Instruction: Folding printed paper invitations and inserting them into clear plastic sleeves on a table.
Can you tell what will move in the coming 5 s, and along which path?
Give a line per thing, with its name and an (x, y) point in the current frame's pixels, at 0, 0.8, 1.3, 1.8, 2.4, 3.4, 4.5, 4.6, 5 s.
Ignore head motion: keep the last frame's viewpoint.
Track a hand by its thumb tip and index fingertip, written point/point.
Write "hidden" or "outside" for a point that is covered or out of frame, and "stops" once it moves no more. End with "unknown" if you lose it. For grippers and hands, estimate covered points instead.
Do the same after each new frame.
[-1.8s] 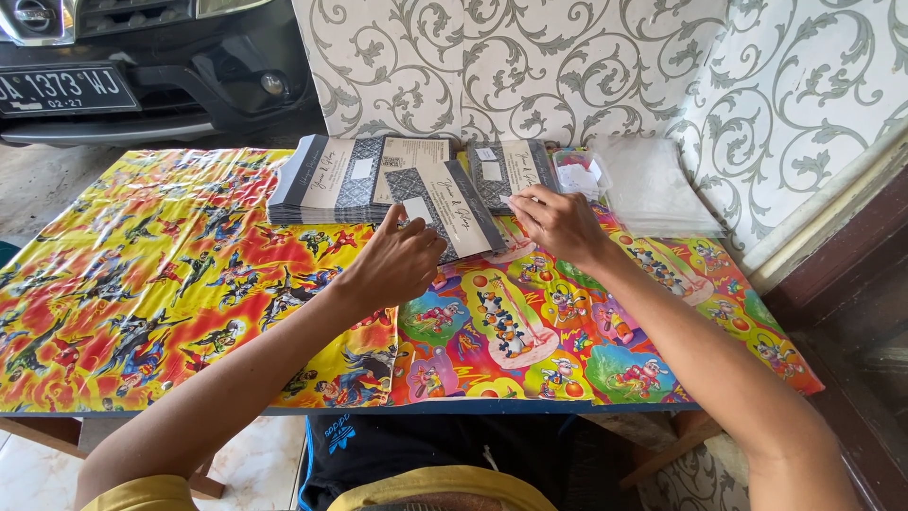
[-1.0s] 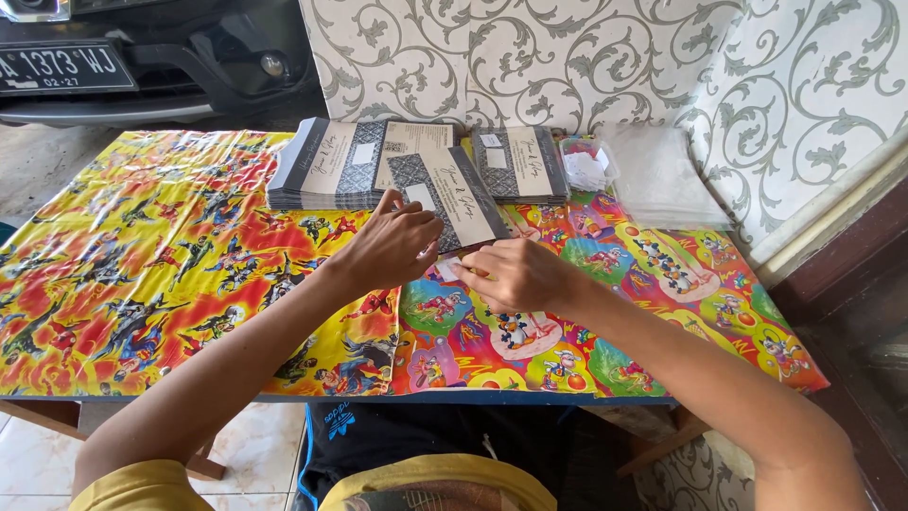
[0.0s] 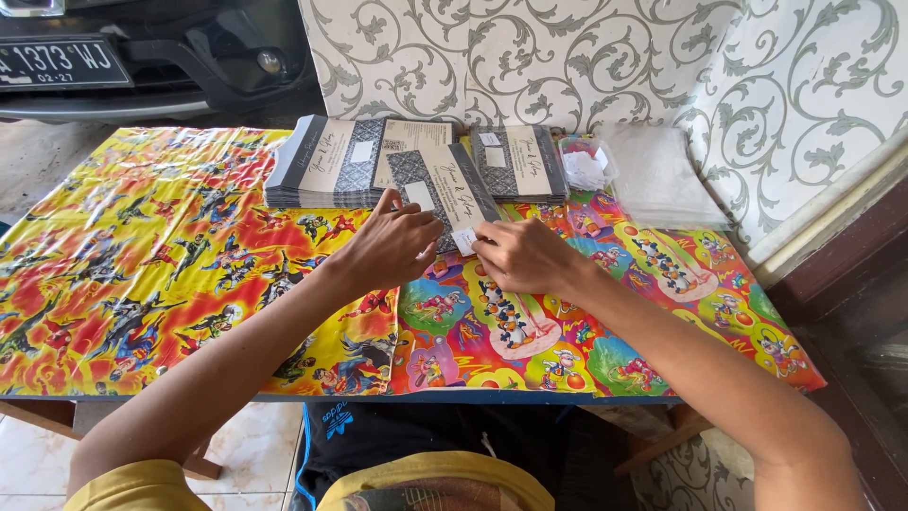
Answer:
small white paper label: (464, 241) (463, 241) (462, 241) (464, 241) (421, 172) (419, 158) stops
left hand: (436, 245)/(432, 244) (438, 246)/(435, 243) (437, 246)/(435, 242) (436, 246)/(433, 243) (434, 246)/(433, 244) (441, 257)/(435, 246) (421, 226)/(407, 216) (422, 228)/(412, 209) (421, 234)/(404, 202)
right hand: (480, 252)/(484, 256) (477, 253)/(484, 255) (473, 253)/(481, 256) (484, 257)/(498, 264) (480, 274)/(475, 256) (501, 223)/(513, 199) (510, 222)/(525, 206) (510, 224)/(526, 204) (516, 221)/(535, 194)

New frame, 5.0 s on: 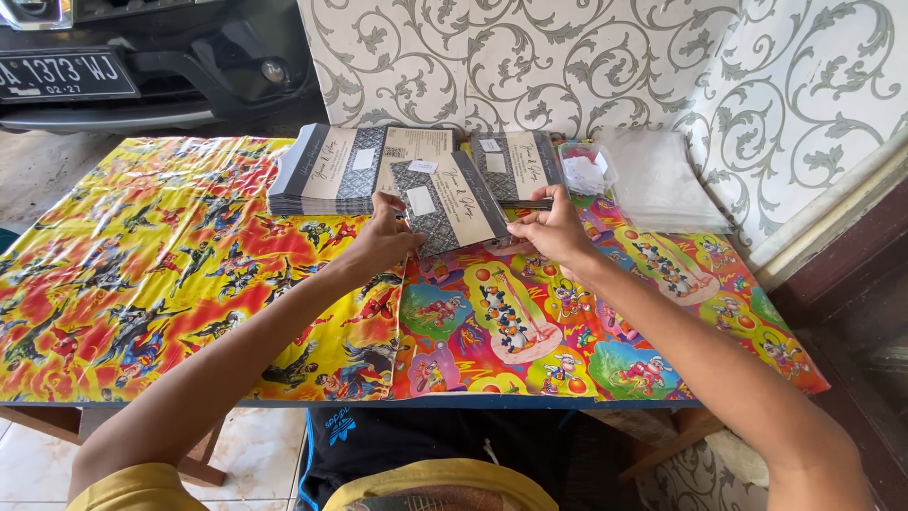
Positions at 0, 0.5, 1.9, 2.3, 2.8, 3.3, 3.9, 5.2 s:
small white paper label: (423, 166) (419, 157) (429, 168) (443, 168) stops
left hand: (422, 240)/(405, 208) (421, 235)/(404, 206) (427, 235)/(426, 224) (464, 253)/(452, 232) (451, 261)/(451, 255) (451, 262)/(448, 258) stops
right hand: (516, 226)/(536, 199) (515, 217)/(541, 191) (486, 249)/(483, 244) (488, 254)/(491, 254) (486, 264)/(494, 261) (484, 260)/(492, 259) (482, 259)/(492, 263) (489, 255)/(497, 258)

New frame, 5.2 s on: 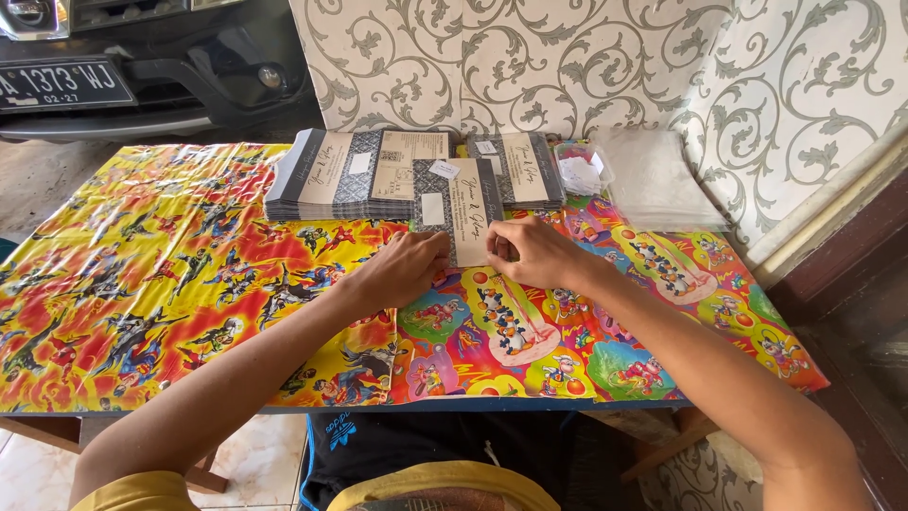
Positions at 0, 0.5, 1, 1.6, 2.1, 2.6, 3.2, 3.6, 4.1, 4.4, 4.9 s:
left hand: (447, 262)/(443, 264) (443, 262)/(444, 264) (443, 263)/(446, 256) (429, 263)/(435, 260) (420, 260)/(421, 257) (420, 259)/(419, 253) (393, 253)/(421, 207) (393, 245)/(415, 203) (426, 238)/(413, 218) (422, 224)/(413, 212) (427, 213)/(416, 210)
right hand: (486, 257)/(495, 260) (487, 258)/(490, 254) (489, 260)/(490, 240) (487, 248)/(492, 259) (502, 242)/(511, 257) (515, 243)/(523, 254) (502, 227)/(507, 239) (482, 242)/(491, 235) (465, 281)/(476, 248) (473, 268)/(479, 238) (497, 233)/(491, 234)

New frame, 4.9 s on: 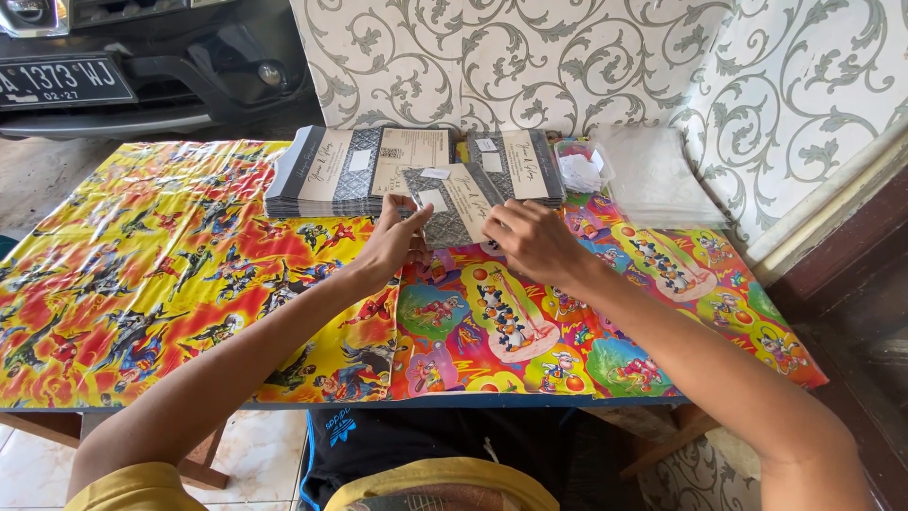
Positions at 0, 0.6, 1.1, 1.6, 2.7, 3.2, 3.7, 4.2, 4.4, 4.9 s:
folded invitation in clear sleeve: (457, 204) (456, 203) (461, 178) (502, 177) (508, 167) stops
small white paper label: (436, 173) (435, 172) (435, 144) (489, 156) (493, 137) stops
left hand: (427, 211)/(416, 208) (438, 231)/(425, 208) (432, 211)/(427, 215) (435, 248)/(421, 238) stops
right hand: (497, 231)/(491, 232) (504, 226)/(488, 225) (511, 205)/(504, 209) (526, 200)/(521, 203) (499, 227)/(506, 210) (499, 224)/(510, 202) (503, 224)/(511, 197) (497, 226)/(507, 214) stops

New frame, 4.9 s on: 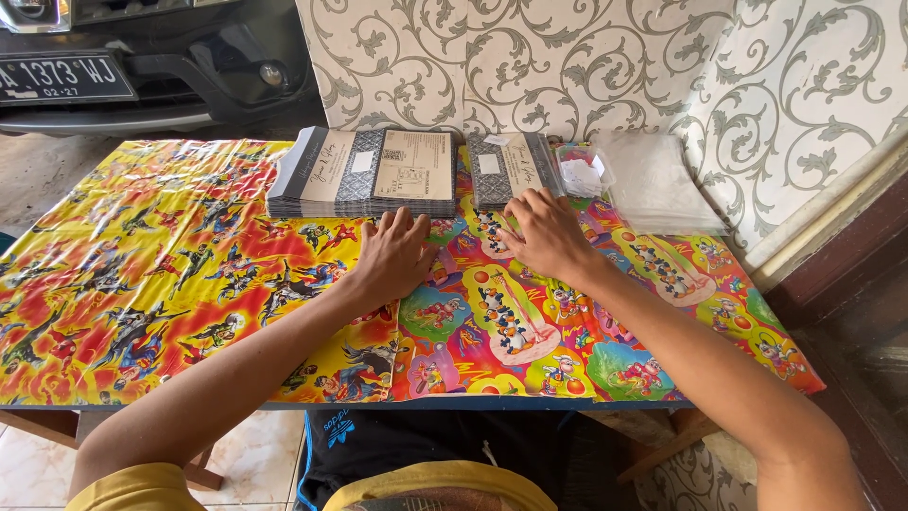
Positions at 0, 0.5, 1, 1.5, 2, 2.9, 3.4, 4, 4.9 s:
left hand: (435, 249)/(423, 237) (436, 250)/(422, 238) (435, 248)/(423, 238) (436, 249)/(423, 237) (435, 250)/(423, 237) (418, 199)/(407, 201) (370, 217)/(399, 189) (369, 218)/(390, 197) (361, 218)/(387, 179)

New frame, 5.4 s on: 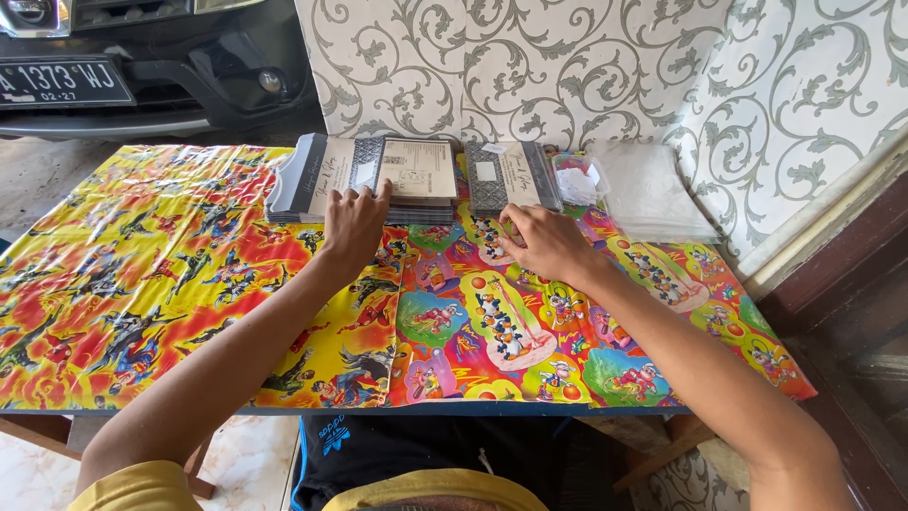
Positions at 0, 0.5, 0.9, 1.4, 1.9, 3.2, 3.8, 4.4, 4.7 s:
grey and cream printed invitation: (369, 169) (369, 171) (383, 157) (448, 203) (478, 223) (455, 191) (464, 219) (465, 236) (465, 290)
left hand: (363, 224)/(385, 186) (367, 211)/(384, 182) (382, 178)/(400, 162) (455, 264)/(463, 266) (454, 293)/(472, 248) (370, 198)/(397, 155) (435, 216)/(421, 190) (430, 210)/(430, 223) (461, 247)/(450, 256)
right hand: (504, 243)/(505, 228) (493, 232)/(499, 227) (498, 214)/(503, 184) (503, 216)/(500, 185) (536, 201)/(522, 192) (508, 222)/(493, 210) (464, 266)/(461, 256) (507, 200)/(531, 168) (475, 231)/(476, 191)

